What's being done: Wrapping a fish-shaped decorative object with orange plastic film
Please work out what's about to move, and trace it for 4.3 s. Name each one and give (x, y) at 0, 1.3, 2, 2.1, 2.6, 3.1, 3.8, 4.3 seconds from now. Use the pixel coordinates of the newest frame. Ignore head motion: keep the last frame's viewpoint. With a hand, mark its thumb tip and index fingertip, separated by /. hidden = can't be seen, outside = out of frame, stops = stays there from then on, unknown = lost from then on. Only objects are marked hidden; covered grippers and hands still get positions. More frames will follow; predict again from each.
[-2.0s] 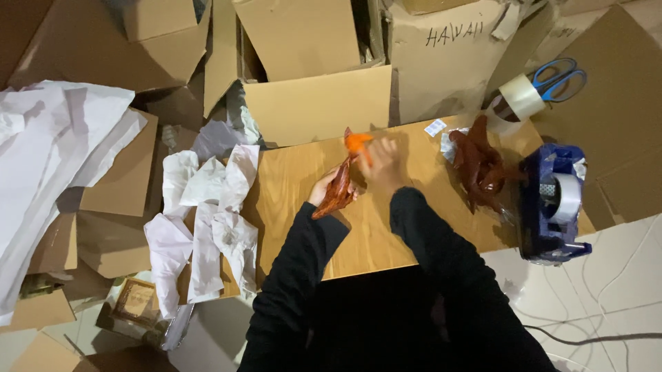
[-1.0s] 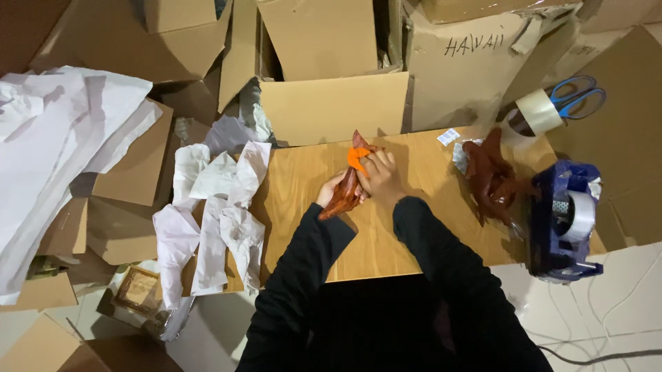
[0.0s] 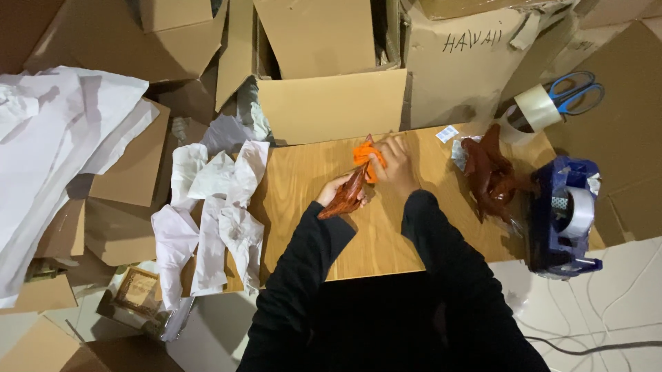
orange cloth: (367, 158) (380, 152) (367, 151) (356, 152) (351, 153) (374, 140) (370, 140) (346, 152)
left hand: (354, 174)/(364, 177) (356, 171)/(368, 160) (353, 171)/(366, 158) (351, 169)/(362, 158) (348, 169)/(358, 157) (353, 169)/(367, 158) (348, 166)/(358, 160) (345, 165)/(352, 161)
right hand: (369, 154)/(374, 152) (383, 144)/(389, 144) (371, 150)/(367, 144) (364, 158)/(357, 149) (361, 160)/(354, 157) (382, 145)/(376, 139) (372, 148)/(368, 137) (360, 162)/(346, 154)

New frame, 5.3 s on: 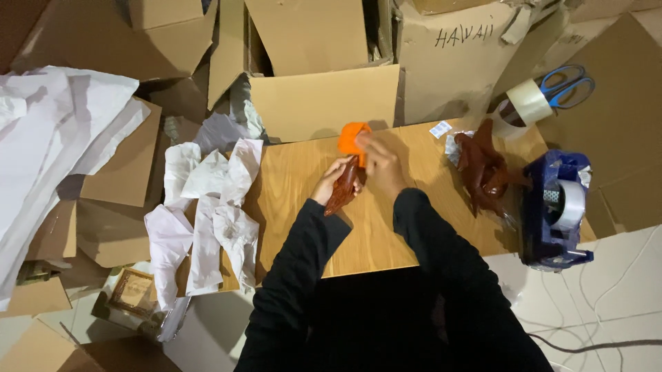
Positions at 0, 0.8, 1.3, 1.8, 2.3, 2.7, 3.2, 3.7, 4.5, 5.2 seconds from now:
brown wooden fish figurine: (348, 177) (350, 178) (349, 178) (348, 175) (343, 176) (337, 173) (336, 174) (348, 180) (336, 181) (335, 189)
orange cloth: (354, 138) (356, 135) (358, 136) (355, 136) (351, 141) (343, 146) (351, 144) (376, 129) (339, 155) (336, 166)
left hand: (345, 165)/(353, 161) (347, 168)/(356, 162) (347, 165)/(355, 162) (344, 163)/(351, 159) (341, 161)/(348, 158) (333, 159)/(339, 156) (333, 162)/(340, 156) (347, 166)/(357, 160) (333, 164)/(339, 162) (334, 163)/(342, 160)
right hand: (366, 151)/(355, 138) (369, 147)/(358, 136) (369, 148)/(357, 138) (368, 147)/(358, 140) (363, 152)/(355, 146) (353, 158)/(347, 147) (355, 157)/(351, 149) (384, 141)/(373, 130) (346, 166)/(333, 164) (349, 174)/(332, 169)

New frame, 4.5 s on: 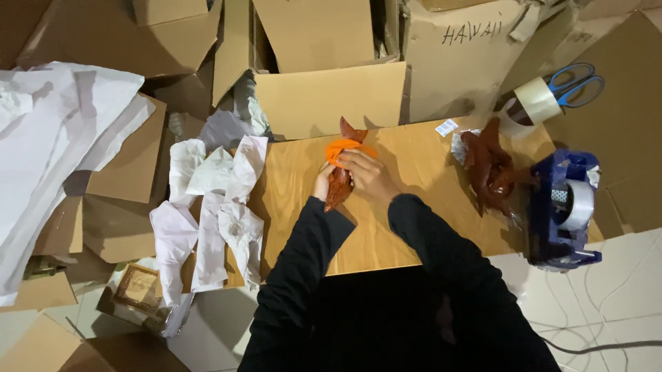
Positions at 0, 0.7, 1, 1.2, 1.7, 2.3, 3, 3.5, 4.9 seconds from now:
brown wooden fish figurine: (339, 178) (338, 186) (337, 187) (339, 184) (335, 185) (325, 158) (331, 165) (335, 165) (334, 178)
orange cloth: (343, 151) (340, 162) (332, 173) (339, 157) (329, 165) (321, 183) (313, 193) (315, 194) (329, 156)
left hand: (336, 161)/(342, 159) (337, 159)/(345, 156) (332, 155)/(340, 152) (333, 161)/(343, 158) (326, 156)/(338, 154) (319, 162)/(334, 160) (313, 166)/(331, 164) (309, 160)/(329, 157) (325, 155)/(343, 159)
right hand: (350, 162)/(337, 160) (353, 171)/(336, 165) (338, 182)/(328, 186) (341, 171)/(332, 170) (337, 175)/(325, 177) (330, 194)/(317, 190) (325, 205)/(313, 202) (320, 210)/(310, 204) (337, 178)/(325, 162)

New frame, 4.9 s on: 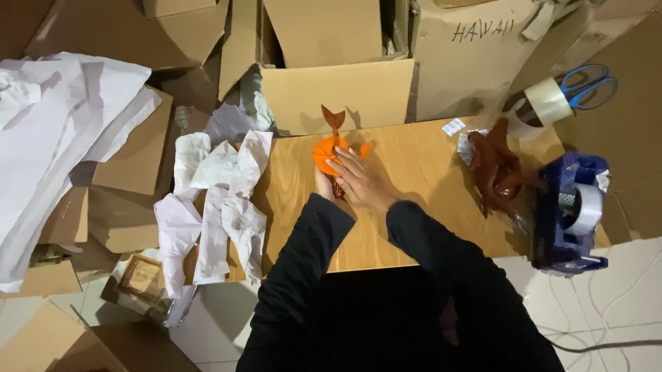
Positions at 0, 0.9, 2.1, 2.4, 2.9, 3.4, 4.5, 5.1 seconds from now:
brown wooden fish figurine: (336, 176) (345, 173) (339, 173) (346, 170) (350, 172) (354, 168) stops
orange cloth: (330, 154) (335, 147) (334, 144) (342, 142) (354, 149) (362, 142) (386, 143) (374, 140)
left hand: (327, 153)/(346, 157) (340, 165)/(352, 164) (335, 157)/(347, 168) (342, 156)/(355, 171) (346, 159)/(364, 173) (346, 159)/(361, 175) (348, 161)/(366, 173) (349, 159)/(366, 174)
right hand: (338, 176)/(327, 160) (347, 167)/(337, 151) (344, 164)/(335, 142) (354, 154)/(345, 136) (358, 154)/(349, 142) (368, 144)/(374, 133) (391, 129)/(393, 117) (378, 149)/(367, 130)

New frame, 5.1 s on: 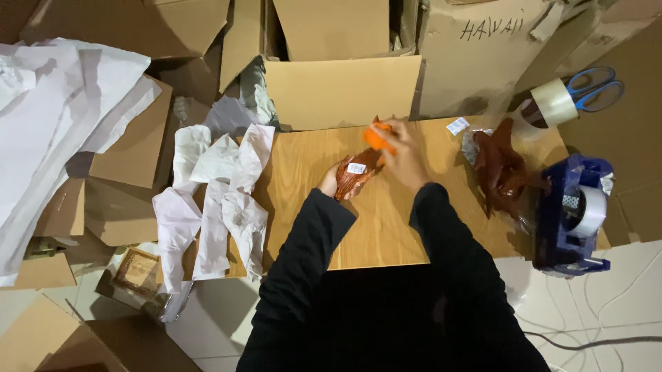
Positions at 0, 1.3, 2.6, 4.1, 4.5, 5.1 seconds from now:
brown wooden fish figurine: (360, 165) (361, 164) (345, 157) (350, 157) (351, 158) (344, 162)
orange cloth: (378, 137) (390, 141) (362, 163) (365, 154) (368, 159) (357, 152)
left hand: (350, 155)/(367, 171) (356, 148)/(367, 170) (337, 150)/(356, 162) stops
right hand: (381, 146)/(371, 127) (388, 143)/(389, 127) (355, 167)/(356, 156) (366, 150)/(377, 147) (363, 157)/(373, 156) (353, 162)/(353, 149)

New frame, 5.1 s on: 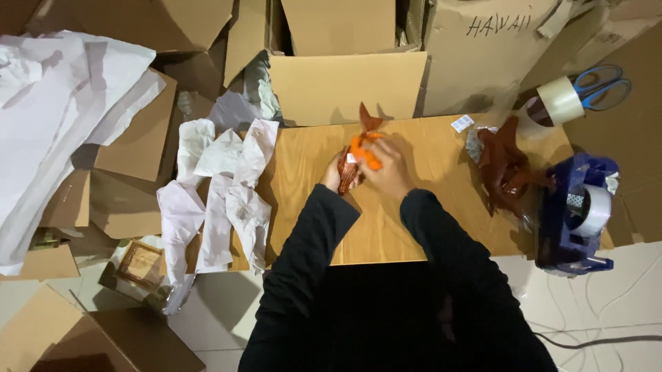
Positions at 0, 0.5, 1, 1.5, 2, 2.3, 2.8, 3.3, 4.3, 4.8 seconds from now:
left hand: (345, 148)/(362, 161) (354, 150)/(364, 159) (351, 150)/(359, 159) (355, 154)/(361, 161) (358, 155)/(362, 170) (353, 152)/(360, 160) (355, 155)/(362, 164) (355, 150)/(363, 164) (344, 147)/(355, 163) (340, 148)/(356, 158)

